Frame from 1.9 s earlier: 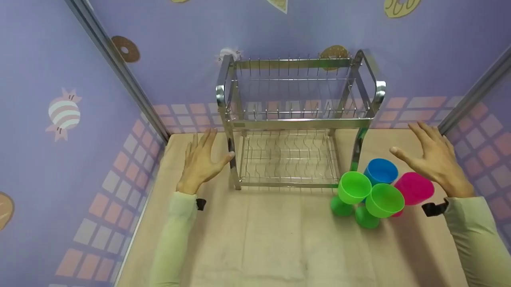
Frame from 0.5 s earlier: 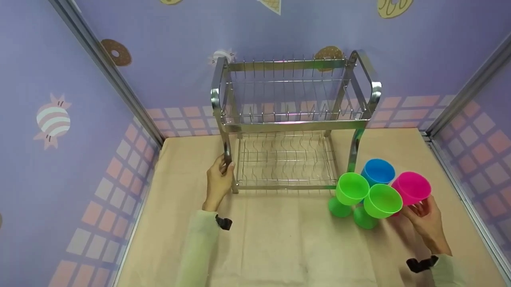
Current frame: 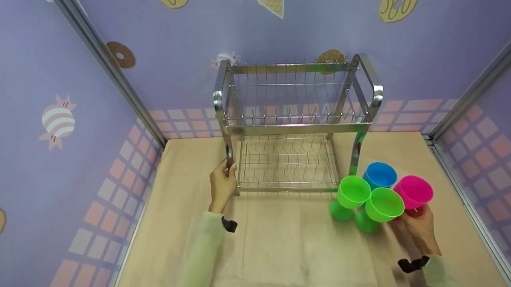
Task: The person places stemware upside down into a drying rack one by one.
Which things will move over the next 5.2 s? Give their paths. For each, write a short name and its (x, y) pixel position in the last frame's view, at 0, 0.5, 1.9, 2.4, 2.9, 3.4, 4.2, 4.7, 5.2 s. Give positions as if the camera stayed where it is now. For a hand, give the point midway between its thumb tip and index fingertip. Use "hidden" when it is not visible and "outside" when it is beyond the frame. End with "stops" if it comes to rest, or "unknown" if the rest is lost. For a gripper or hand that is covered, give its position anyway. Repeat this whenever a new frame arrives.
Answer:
pink plastic goblet: (411, 194) hidden (434, 177) (417, 172) (391, 172) (375, 173) (349, 174) (336, 175) (325, 177)
left hand: (233, 160) (233, 161) (233, 161) (233, 161) (227, 157) (241, 158) (282, 168) (298, 170) (305, 172)

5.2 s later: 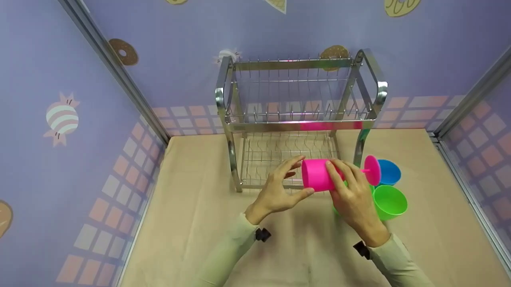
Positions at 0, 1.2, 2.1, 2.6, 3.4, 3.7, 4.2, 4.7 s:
pink plastic goblet: (327, 175) (319, 168) (330, 171) (333, 170) (357, 147) (363, 132) (371, 91) (365, 61)
left hand: (307, 169) (297, 166) (306, 169) (301, 168) (228, 153) stops
right hand: (324, 172) (328, 181) (332, 166) (335, 163) (357, 141) (362, 124) (370, 88) (364, 56)

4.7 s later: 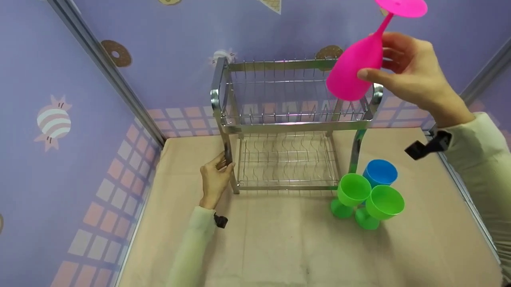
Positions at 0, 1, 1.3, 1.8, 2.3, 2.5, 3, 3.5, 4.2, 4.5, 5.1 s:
pink plastic goblet: (361, 61) (342, 64) (341, 67) (340, 70) stops
right hand: (359, 56) (337, 55) (337, 58) (337, 62) (340, 58) (343, 58) (371, 74) (389, 113) (399, 160) (406, 174) (404, 202)

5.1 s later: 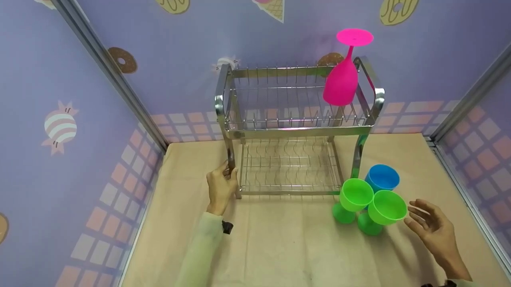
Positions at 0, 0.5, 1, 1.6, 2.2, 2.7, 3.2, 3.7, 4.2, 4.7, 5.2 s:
green plastic goblet: (384, 210) (384, 210) (383, 211) (389, 210) (404, 205) (387, 197) (355, 194) (338, 189) (326, 187) (320, 187) (317, 188)
left hand: (234, 163) (233, 163) (234, 163) (233, 162) (228, 169) (236, 178) (257, 185) (277, 187) (294, 184) stops
right hand: (406, 207) (391, 214) (383, 212) (387, 210) (401, 208) (387, 199) (353, 192) (335, 188) (320, 187) (314, 186) (311, 188)

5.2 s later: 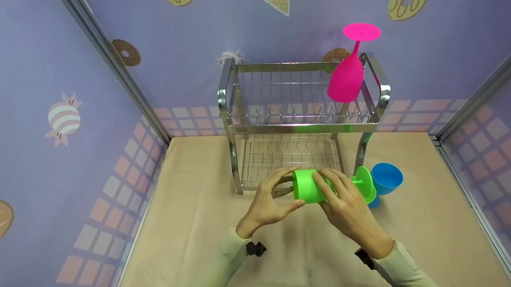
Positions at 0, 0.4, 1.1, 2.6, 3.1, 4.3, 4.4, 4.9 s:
green plastic goblet: (319, 185) (309, 176) (320, 175) (341, 124) (325, 83) (312, 68) (313, 68) (311, 74)
left hand: (298, 181) (285, 174) (294, 176) (239, 161) (233, 157) stops
right hand: (313, 185) (321, 187) (321, 173) (342, 119) (324, 79) (308, 62) (308, 62) (308, 66)

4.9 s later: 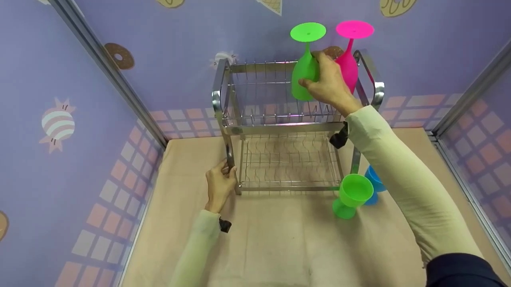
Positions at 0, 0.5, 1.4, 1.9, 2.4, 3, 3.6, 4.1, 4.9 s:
right hand: (302, 65) (306, 64) (349, 80) (386, 119) (385, 152) (382, 185) (361, 198) (351, 193) (354, 193)

